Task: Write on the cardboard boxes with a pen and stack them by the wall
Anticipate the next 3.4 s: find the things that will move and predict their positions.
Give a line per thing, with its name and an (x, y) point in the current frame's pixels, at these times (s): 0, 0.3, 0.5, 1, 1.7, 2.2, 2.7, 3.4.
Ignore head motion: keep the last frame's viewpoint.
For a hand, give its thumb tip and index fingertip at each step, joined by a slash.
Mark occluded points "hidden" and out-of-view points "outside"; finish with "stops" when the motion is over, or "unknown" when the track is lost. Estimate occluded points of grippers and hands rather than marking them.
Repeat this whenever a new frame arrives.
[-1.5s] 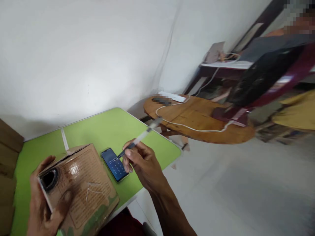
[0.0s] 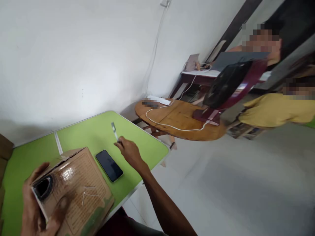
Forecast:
cardboard box with green print: (74, 195) (72, 197) (72, 198) (69, 202) hidden hidden (60, 206) (70, 197)
black and clear pen: (116, 134) (118, 150) (119, 150) (120, 158) stops
smartphone in clear case: (109, 165) (109, 165) (109, 165) (110, 169) (60, 212) (52, 216) (100, 189) (108, 170)
right hand: (116, 144)/(117, 147) (121, 157)/(121, 157) (117, 160)/(118, 157) (108, 176)/(111, 172) outside/(55, 194) outside/(57, 194) (113, 174)/(91, 174) (108, 164)/(112, 173)

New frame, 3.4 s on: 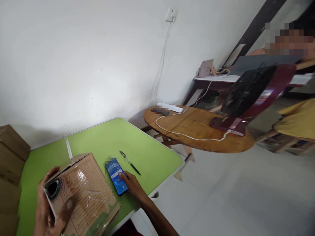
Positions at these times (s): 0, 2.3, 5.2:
cardboard box with green print: (83, 197) (101, 131) (108, 118)
plain taped cardboard box: (7, 224) hidden outside
left hand: (71, 190)/(57, 171) (97, 146)/(92, 142) unknown
right hand: (117, 171)/(121, 180) (105, 141)/(110, 128) outside

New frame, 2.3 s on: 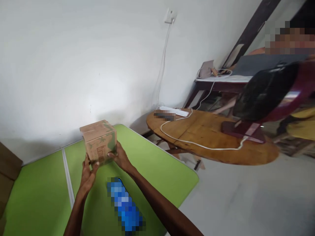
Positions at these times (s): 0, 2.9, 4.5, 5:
cardboard box with green print: (99, 142) (106, 126) stops

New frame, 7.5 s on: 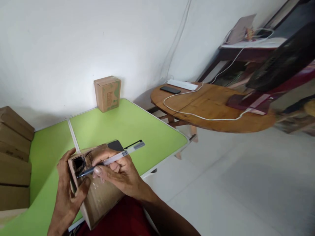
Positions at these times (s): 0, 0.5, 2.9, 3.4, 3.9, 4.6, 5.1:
plain taped cardboard box: (97, 190) (95, 186) hidden hidden (74, 194) (80, 187) (76, 170)
black and clear pen: (111, 159) (110, 138) (102, 158) stops
smartphone in clear case: (116, 147) hidden (90, 197) (80, 206) (107, 180) (123, 153) (123, 155)
right hand: (91, 170)/(90, 171) (88, 149)/(94, 149) (102, 190)/(81, 180) (94, 192)/(69, 192) (121, 158)/(90, 176) (120, 147)/(127, 153) (116, 156)/(119, 163)

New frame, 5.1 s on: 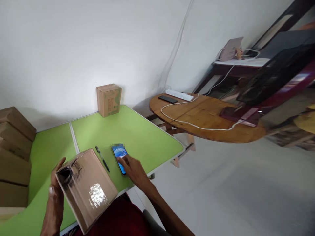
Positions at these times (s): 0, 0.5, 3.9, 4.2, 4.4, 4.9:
plain taped cardboard box: (80, 167) (77, 155) (116, 108) stops
long cardboard box with white label: (13, 198) (13, 198) (66, 177) (63, 171) (64, 171) (86, 179)
right hand: (116, 159)/(118, 167) (86, 160)/(87, 137) unknown

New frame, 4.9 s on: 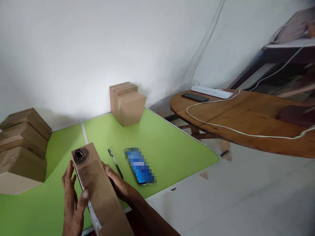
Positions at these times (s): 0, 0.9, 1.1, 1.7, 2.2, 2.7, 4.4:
long cardboard box with white label: (100, 193) (95, 209) (90, 208) (98, 209) (102, 215) (99, 212) (87, 196)
black and clear pen: (116, 164) (116, 164) (116, 164) (128, 156) (108, 176) (113, 169) (114, 160)
left hand: (85, 187)/(71, 164) (79, 186)/(74, 170) (76, 185)/(72, 174) (89, 189)/(80, 169) (92, 190)/(82, 169) (90, 191)/(80, 169) (79, 190)/(68, 168)
right hand: (104, 163)/(86, 165) (79, 190)/(84, 164) (91, 169)/(97, 156) (111, 156)/(112, 161) (89, 182)/(89, 183) (96, 172)/(101, 177) (128, 167)/(135, 165)

